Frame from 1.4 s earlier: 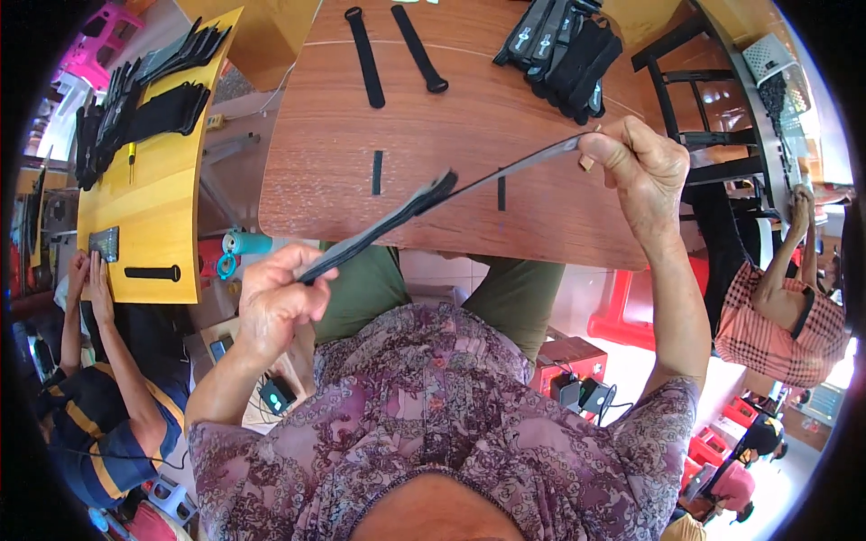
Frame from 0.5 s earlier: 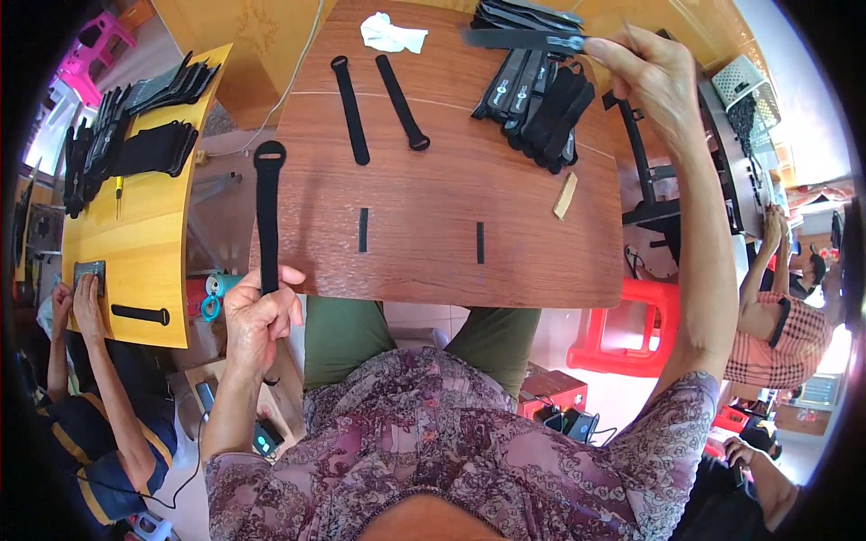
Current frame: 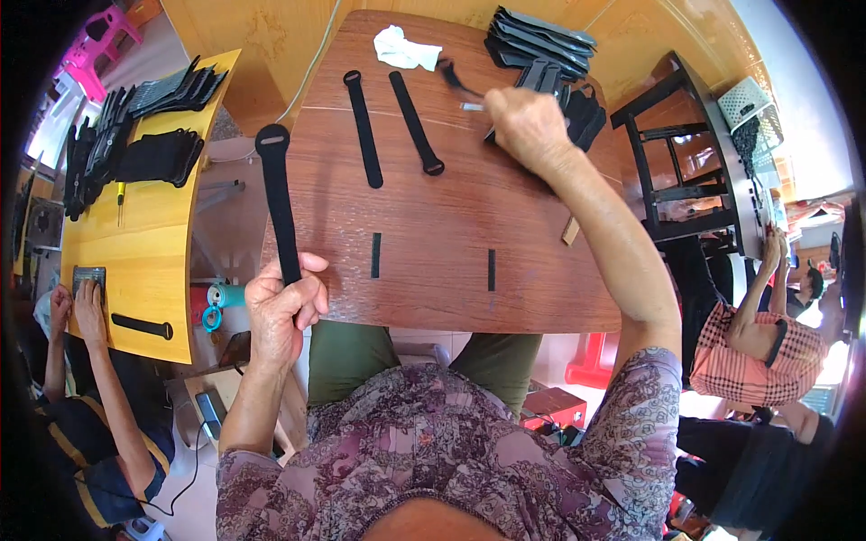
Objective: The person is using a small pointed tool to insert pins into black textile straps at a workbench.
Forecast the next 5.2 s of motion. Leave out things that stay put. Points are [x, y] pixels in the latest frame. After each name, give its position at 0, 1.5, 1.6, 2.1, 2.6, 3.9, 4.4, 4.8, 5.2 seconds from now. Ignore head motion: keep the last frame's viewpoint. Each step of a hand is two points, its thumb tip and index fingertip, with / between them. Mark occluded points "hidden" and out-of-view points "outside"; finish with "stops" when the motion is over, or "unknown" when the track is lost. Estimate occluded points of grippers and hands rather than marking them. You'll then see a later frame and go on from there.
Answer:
stack of black straps: [281, 210] [333, 242] [335, 247] [352, 260] [353, 258] [340, 256] [340, 258] [341, 260] [336, 264]
black strap with gray backing: [463, 88] [469, 189] stops
small pointed metal tool: hidden [421, 298] [424, 297] [420, 299] [437, 313] [429, 299] [427, 299] [423, 302] [417, 305]
left hand: [313, 277]/[318, 263] [364, 253]/[367, 237] [366, 259]/[374, 243] [393, 276]/[390, 256] [393, 276]/[393, 263] [397, 272]/[390, 256] [392, 271]/[386, 258] [388, 272]/[383, 258] [385, 278]/[379, 262]
right hand: [495, 111]/[499, 107] [439, 313]/[418, 280] [445, 323]/[423, 284] [457, 319]/[427, 288] [453, 320]/[440, 287] [434, 312]/[428, 276] [431, 313]/[423, 276] [429, 314]/[421, 278] [422, 317]/[414, 282]

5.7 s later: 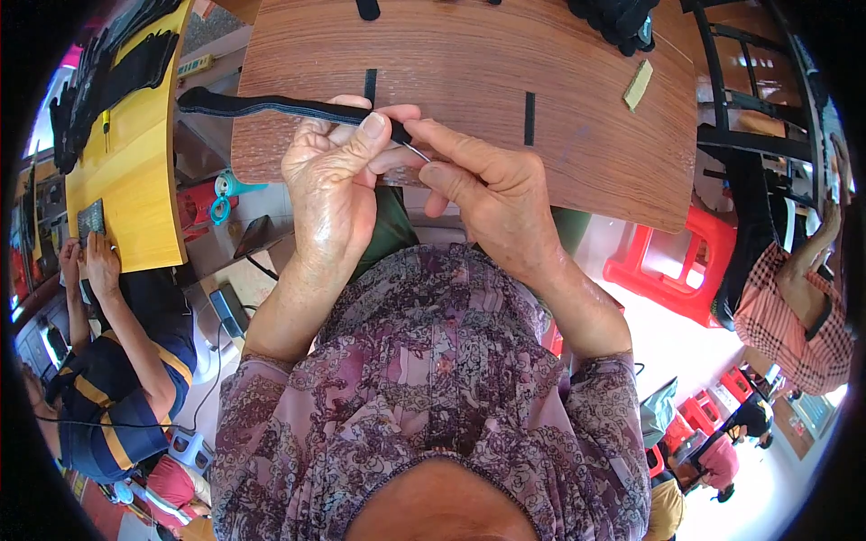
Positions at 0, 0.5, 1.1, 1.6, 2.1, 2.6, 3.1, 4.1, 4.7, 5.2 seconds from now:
stack of black straps: [300, 107] [276, 117] [258, 133] [268, 124] [274, 118] [266, 121] [284, 113] [256, 138] [277, 121] [281, 116]
small pointed metal tool: [418, 153] [411, 153] [400, 133] [397, 114] [400, 119] [395, 128] [393, 127] [383, 134] [385, 142] hidden
left hand: [376, 117]/[368, 101] [374, 120]/[369, 110] [367, 111]/[347, 100] [358, 96]/[343, 85] [350, 100]/[356, 89] [356, 113]/[347, 96] [344, 112]/[356, 104] [344, 123]/[340, 106] [325, 116]/[350, 110] [348, 145]/[350, 152]
right hand: [428, 173]/[413, 122] [417, 170]/[403, 131] [403, 149]/[388, 107] [404, 131]/[390, 85] [414, 142]/[395, 95] [396, 144]/[378, 102] [393, 141]/[383, 110] [389, 152]/[368, 104] [396, 149]/[363, 112] [391, 158]/[357, 130]

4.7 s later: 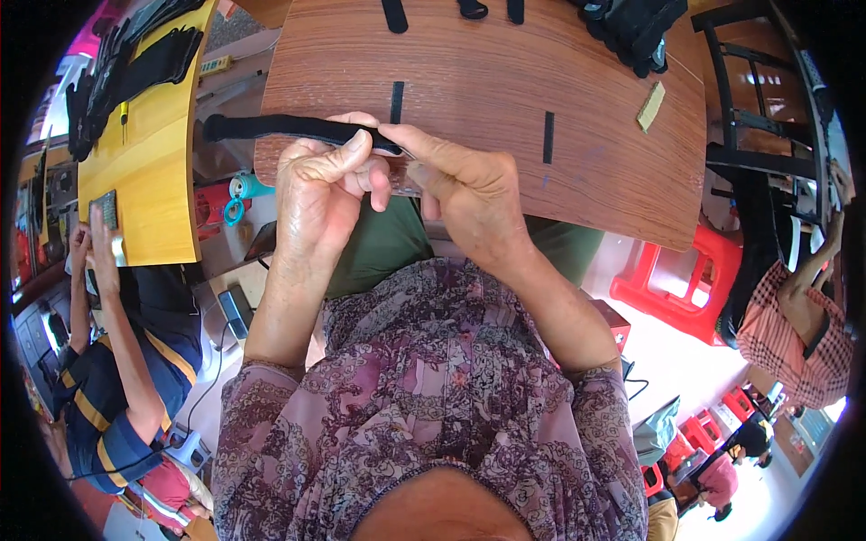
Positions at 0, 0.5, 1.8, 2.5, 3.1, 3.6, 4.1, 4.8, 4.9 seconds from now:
stack of black straps: [304, 127] [309, 123] [328, 102] [294, 129] [278, 136] [314, 161] [362, 136] [341, 209] [341, 212]
black strap with gray backing: hidden hidden hidden hidden hidden [292, 216] [353, 174] [428, 132] [429, 133]
small pointed metal tool: [410, 156] hidden [347, 169] [345, 182] [294, 167] [294, 216] [297, 259] [546, 38] [548, 42]
left hand: [353, 127]/[377, 122] [375, 156]/[374, 163] [336, 176]/[343, 182] [354, 210]/[340, 211] [282, 221]/[291, 221] [257, 260]/[264, 261] [334, 240]/[340, 202] [312, 288]/[324, 290] [308, 292]/[320, 294]
right hand: [420, 163]/[391, 125] [414, 171]/[383, 142] [361, 183]/[355, 162] [351, 193]/[353, 186] [287, 219]/[300, 207] [308, 224]/[330, 216] [317, 286]/[329, 270] [521, 71]/[535, 76] [521, 75]/[536, 81]

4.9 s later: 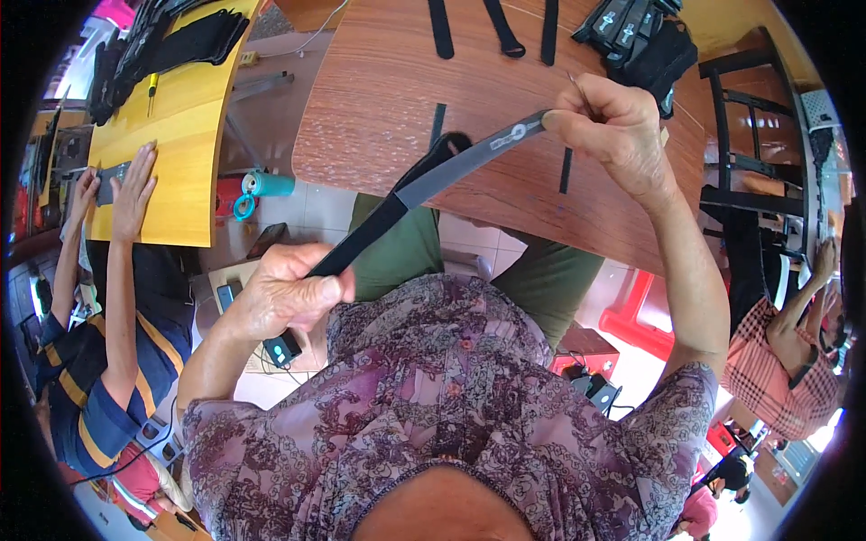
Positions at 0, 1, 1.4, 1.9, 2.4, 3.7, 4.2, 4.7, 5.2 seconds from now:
stack of black straps: [382, 219] [318, 127] [313, 122] [326, 110] [350, 99] [473, 109] [542, 132] [543, 134] [471, 96]
black strap with gray backing: [468, 160] [718, 56] [625, 2] outside [756, 79] [680, 132] [683, 141] stops
small pointed metal tool: [580, 93] [806, 123] [741, 16] hidden hidden hidden hidden hidden [562, 211]
left hand: [344, 289]/[349, 294] [319, 173]/[364, 174] [337, 176]/[370, 167] [349, 162]/[377, 154] [370, 148]/[399, 142] [465, 152]/[506, 163] [548, 149]/[566, 164] [570, 182]/[578, 176] [519, 140]/[517, 130]
right hand: [554, 119]/[566, 126] [774, 118]/[776, 123] [706, 14]/[708, 12] unknown

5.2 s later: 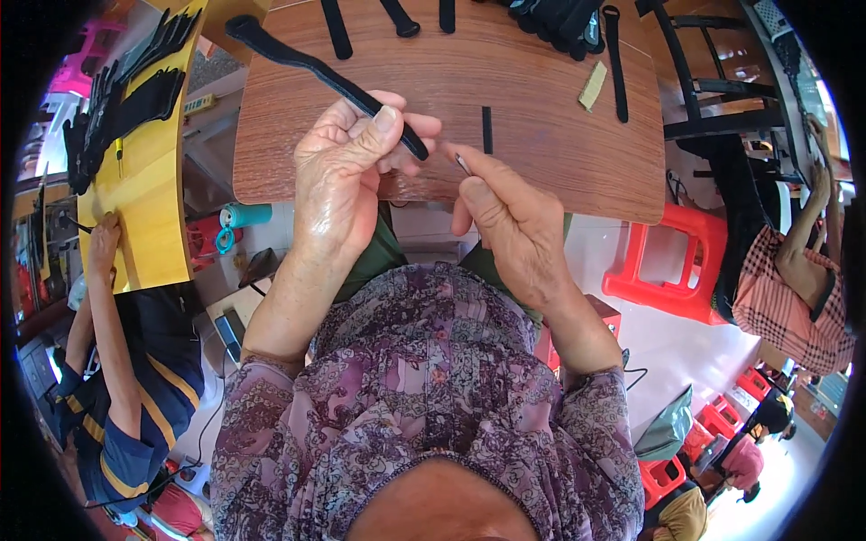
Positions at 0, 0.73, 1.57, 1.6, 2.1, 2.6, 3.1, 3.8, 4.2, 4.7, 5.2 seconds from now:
stack of black straps: [336, 83] [317, 90] [302, 96] [302, 97] [283, 119] [253, 142] [266, 123] [274, 131] [289, 124] [303, 122] [300, 125]
small pointed metal tool: [463, 164] [428, 155] [420, 164] [419, 164] [410, 162] hidden hidden hidden [396, 156] stops
left hand: [391, 106]/[397, 98] [381, 111]/[382, 103] [375, 117]/[371, 105] [375, 118]/[371, 105] [373, 131]/[361, 113] [378, 129]/[348, 106] [378, 127]/[368, 110] [358, 127]/[357, 116] [347, 123]/[364, 118] [351, 131]/[365, 133] [350, 131]/[358, 125]
right hand: [466, 186]/[452, 143] [445, 180]/[428, 130] [442, 188]/[419, 121] [441, 188]/[418, 122] [420, 181]/[398, 133] [405, 167]/[389, 121] [419, 165]/[394, 123] [413, 175]/[388, 120] [397, 171]/[382, 130] [403, 172]/[388, 135] [407, 173]/[390, 127]

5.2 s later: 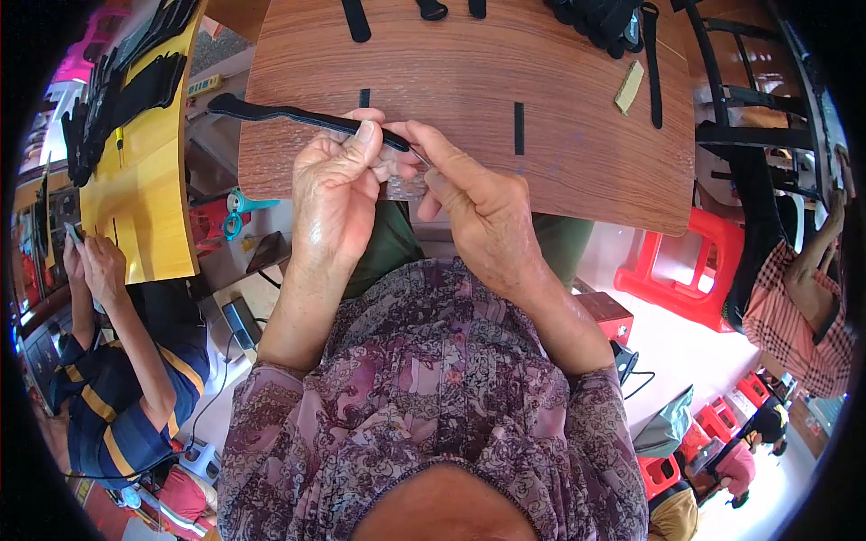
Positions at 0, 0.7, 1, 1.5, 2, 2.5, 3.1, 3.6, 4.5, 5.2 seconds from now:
stack of black straps: [311, 118] [303, 118] [302, 118] [274, 138] [285, 141] [266, 164] [266, 173] [274, 145] [271, 148] [294, 121]
left hand: [369, 125]/[378, 118] [379, 126]/[381, 114] [378, 127]/[377, 114] [374, 134]/[368, 115] [385, 133]/[378, 113] [380, 137]/[368, 123] [387, 129]/[373, 117] [388, 134]/[376, 119] [380, 160]/[378, 135] [361, 138]/[363, 121]
right hand: [433, 175]/[415, 123] [430, 178]/[409, 129] [427, 184]/[411, 127] [425, 180]/[401, 136] [444, 177]/[413, 127] [431, 171]/[401, 127] [425, 164]/[400, 109] [425, 170]/[410, 128] [404, 183]/[403, 160] [425, 182]/[394, 152]

